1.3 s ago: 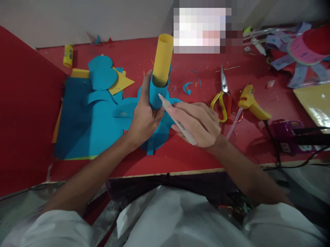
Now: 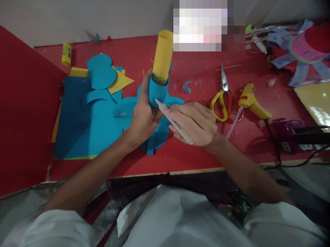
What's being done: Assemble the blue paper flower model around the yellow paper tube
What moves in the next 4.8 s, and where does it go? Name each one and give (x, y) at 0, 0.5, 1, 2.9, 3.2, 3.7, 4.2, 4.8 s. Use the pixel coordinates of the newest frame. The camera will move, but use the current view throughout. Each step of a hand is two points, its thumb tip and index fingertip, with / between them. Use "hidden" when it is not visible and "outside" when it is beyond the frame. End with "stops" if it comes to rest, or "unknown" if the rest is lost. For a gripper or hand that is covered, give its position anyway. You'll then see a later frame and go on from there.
blue paper flower model with yellow tube: (157, 99) (156, 98) hidden (156, 98) (156, 92) (153, 88) stops
white glitter glue pen: (175, 122) (178, 124) (174, 123) (185, 125) (194, 124) (174, 120) stops
right hand: (171, 128)/(162, 112) (171, 129)/(163, 114) (169, 126)/(160, 113) (180, 129)/(173, 115) (181, 124)/(182, 119) (168, 122)/(163, 116) (169, 121)/(163, 117) (170, 120)/(164, 116)

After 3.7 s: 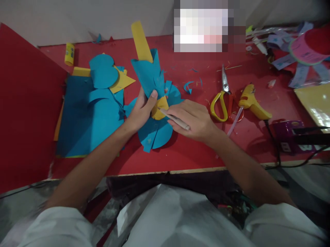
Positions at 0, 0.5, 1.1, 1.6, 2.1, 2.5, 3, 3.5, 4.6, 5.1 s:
blue paper flower model with yellow tube: (155, 88) (155, 88) (155, 87) (154, 87) (160, 92) (162, 89) (159, 95) (163, 91) (162, 89) (161, 89)
white glitter glue pen: (175, 119) (175, 120) (176, 119) (195, 115) (203, 125) (190, 114) (192, 106) (185, 112) (181, 112) (186, 113)
left hand: (157, 92)/(163, 87) (157, 91)/(163, 86) (158, 92)/(162, 87) (156, 94)/(159, 83) (156, 101)/(160, 80) (166, 103)/(150, 66) (170, 106)/(146, 67) (159, 100)/(149, 69) stops
right hand: (169, 121)/(164, 115) (170, 120)/(164, 116) (171, 119)/(165, 115) (186, 115)/(183, 110) (188, 119)/(190, 123) (177, 114)/(181, 114) (180, 107)/(180, 103) (180, 110)/(175, 111) (175, 112)/(170, 112) (179, 111)/(175, 111)

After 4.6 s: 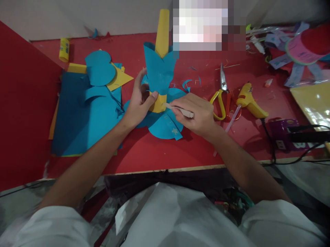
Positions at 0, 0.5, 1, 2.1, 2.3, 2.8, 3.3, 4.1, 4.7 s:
blue paper flower model with yellow tube: (160, 86) (160, 86) (162, 88) (160, 89) (156, 85) (160, 91) (165, 96) (155, 90) (148, 85)
white glitter glue pen: (179, 110) (184, 111) (187, 87) (197, 99) (190, 102) (204, 82) (191, 83) (208, 87) (191, 105)
left hand: (156, 96)/(148, 69) (156, 96)/(148, 69) (159, 96)/(154, 75) (161, 102)/(161, 83) (157, 96)/(158, 80) (159, 102)/(160, 79) (168, 113)/(165, 83) (162, 110)/(163, 93) (152, 96)/(154, 86)
right hand: (173, 110)/(168, 110) (177, 109)/(173, 109) (171, 100)/(172, 96) (198, 94)/(184, 98) (180, 102)/(178, 101) (192, 90)/(187, 86) (176, 103)/(181, 91) (208, 88)/(193, 79) (183, 106)/(179, 104)

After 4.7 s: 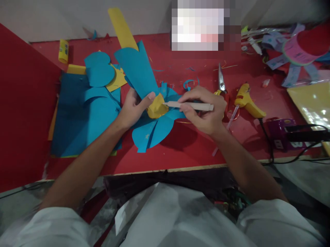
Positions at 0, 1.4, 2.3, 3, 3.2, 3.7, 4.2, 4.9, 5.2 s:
blue paper flower model with yellow tube: (147, 86) (147, 85) (148, 85) (153, 90) (148, 84) (149, 85) (149, 85) (157, 91) (160, 94)
white glitter glue pen: (189, 106) (183, 107) (183, 106) (203, 99) (191, 103) (188, 104) (189, 102) (195, 82) (214, 93)
left hand: (151, 97)/(153, 87) (151, 96)/(151, 89) (151, 96)/(152, 88) (156, 106)/(157, 93) (147, 95)/(150, 81) (148, 93)/(151, 80) (148, 94)/(152, 81) (155, 104)/(152, 79) (164, 105)/(156, 76)
right hand: (181, 107)/(177, 104) (175, 106)/(170, 107) (175, 105)/(173, 106) (197, 92)/(192, 99) (186, 99)/(184, 103) (182, 101)/(178, 103) (185, 99)/(179, 100) (185, 99)/(177, 90) (211, 100)/(199, 79)

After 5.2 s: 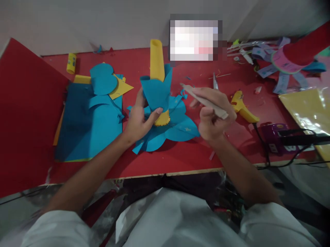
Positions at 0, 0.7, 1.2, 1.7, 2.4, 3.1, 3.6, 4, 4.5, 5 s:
white glitter glue pen: (205, 102) (180, 121) (176, 126) (178, 126) (176, 123) (178, 123) (181, 122) (182, 123) (184, 122) (180, 125)
left hand: (163, 112)/(155, 86) (165, 113)/(155, 99) (168, 117)/(157, 99) (169, 116)/(159, 103) stops
right hand: (202, 108)/(192, 90) (179, 127)/(169, 123) (172, 133)/(163, 123) (173, 136)/(164, 125) (172, 131)/(164, 121) (173, 132)/(166, 119) (174, 131)/(167, 117) (178, 131)/(170, 117) (179, 130)/(174, 115) (177, 135)/(170, 122)

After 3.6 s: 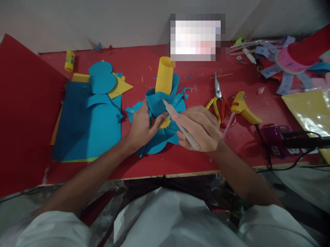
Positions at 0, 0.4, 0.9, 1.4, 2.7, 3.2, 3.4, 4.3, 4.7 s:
blue paper flower model with yellow tube: (160, 106) (160, 106) (160, 106) (160, 107) (159, 107) (158, 102) (157, 100) (141, 36) (151, 72)
white glitter glue pen: (181, 125) (182, 126) (184, 125) (180, 128) (180, 129) (180, 123) (177, 116) outside (198, 36)
left hand: (168, 119)/(158, 105) (168, 119)/(158, 106) (168, 118)/(158, 105) (168, 117)/(158, 105) (168, 115)/(158, 105) (166, 110)/(158, 102) (164, 108)/(157, 105) (148, 56)/(142, 44) (153, 77)/(153, 75)
right hand: (174, 134)/(167, 119) (178, 134)/(169, 120) (179, 133)/(174, 117) (176, 138)/(170, 125) (177, 138)/(169, 128) (175, 133)/(171, 118) (174, 125)/(168, 111) (241, 29)/outside unknown

